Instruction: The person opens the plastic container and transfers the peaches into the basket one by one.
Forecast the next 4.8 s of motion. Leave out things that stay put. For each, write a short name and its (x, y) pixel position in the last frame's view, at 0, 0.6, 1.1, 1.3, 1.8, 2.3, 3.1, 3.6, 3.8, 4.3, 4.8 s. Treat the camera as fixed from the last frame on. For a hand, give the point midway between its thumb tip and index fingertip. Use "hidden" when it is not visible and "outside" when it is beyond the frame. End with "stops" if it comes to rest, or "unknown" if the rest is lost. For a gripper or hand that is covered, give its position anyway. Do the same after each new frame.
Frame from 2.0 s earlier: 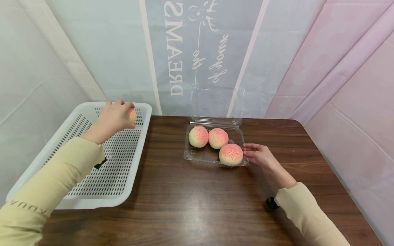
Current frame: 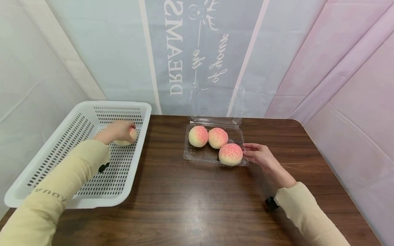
left hand: (134, 135) (131, 129) (129, 123) (130, 122) (133, 118) (138, 115) (148, 113) (155, 113) (157, 114) (163, 115) (167, 117)

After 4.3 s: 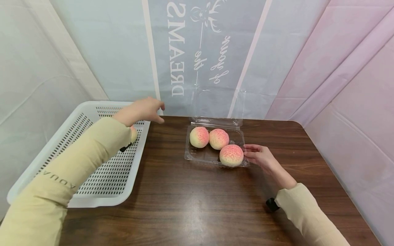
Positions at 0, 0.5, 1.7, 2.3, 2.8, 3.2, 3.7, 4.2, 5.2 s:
left hand: (165, 115) (169, 117) (177, 119) (182, 121) (185, 122) (188, 124) (191, 126) (195, 126) (201, 130)

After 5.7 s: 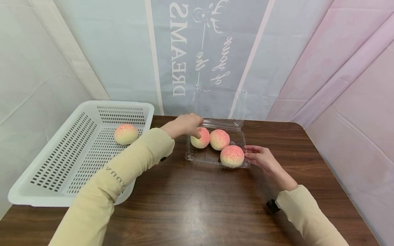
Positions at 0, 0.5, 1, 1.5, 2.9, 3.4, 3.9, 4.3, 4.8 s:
left hand: (203, 132) (205, 134) (207, 135) (209, 136) (210, 138) (209, 138) (208, 139) (208, 136) (207, 134)

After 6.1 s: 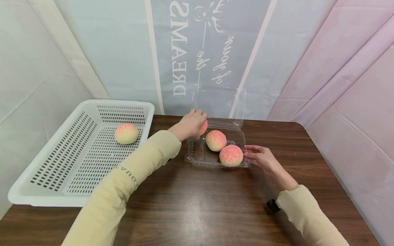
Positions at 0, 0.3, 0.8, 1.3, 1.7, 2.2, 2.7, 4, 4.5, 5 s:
pink and yellow peach: (199, 126) (198, 125) (197, 123) (196, 122) (195, 121) (192, 120) (189, 119) (181, 115) (177, 113) (173, 113)
left hand: (205, 127) (205, 127) (203, 126) (202, 124) (200, 124) (198, 121) (195, 119) (186, 115) (182, 113) (178, 113)

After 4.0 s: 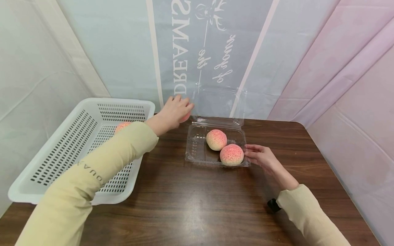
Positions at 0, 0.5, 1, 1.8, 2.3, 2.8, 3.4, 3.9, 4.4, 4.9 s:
pink and yellow peach: (182, 114) (177, 112) (174, 112) (170, 110) (165, 109) (161, 108) (156, 108) (153, 108) (151, 108) (147, 108)
left hand: (187, 114) (183, 112) (179, 112) (173, 110) (169, 110) (165, 110) (160, 110) (158, 108) (155, 109) (151, 108)

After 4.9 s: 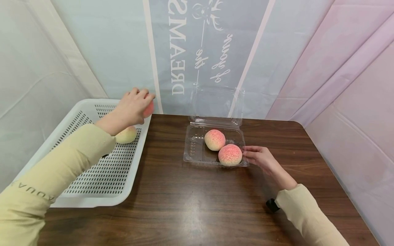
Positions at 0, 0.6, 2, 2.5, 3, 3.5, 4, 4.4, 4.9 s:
pink and yellow peach: (145, 108) (138, 108) (125, 109) (121, 110) (117, 111) (113, 113) (110, 115) (109, 117) (108, 120)
left hand: (148, 108) (142, 109) (127, 109) (124, 110) (121, 112) (117, 113) (114, 115) (112, 118) (111, 120)

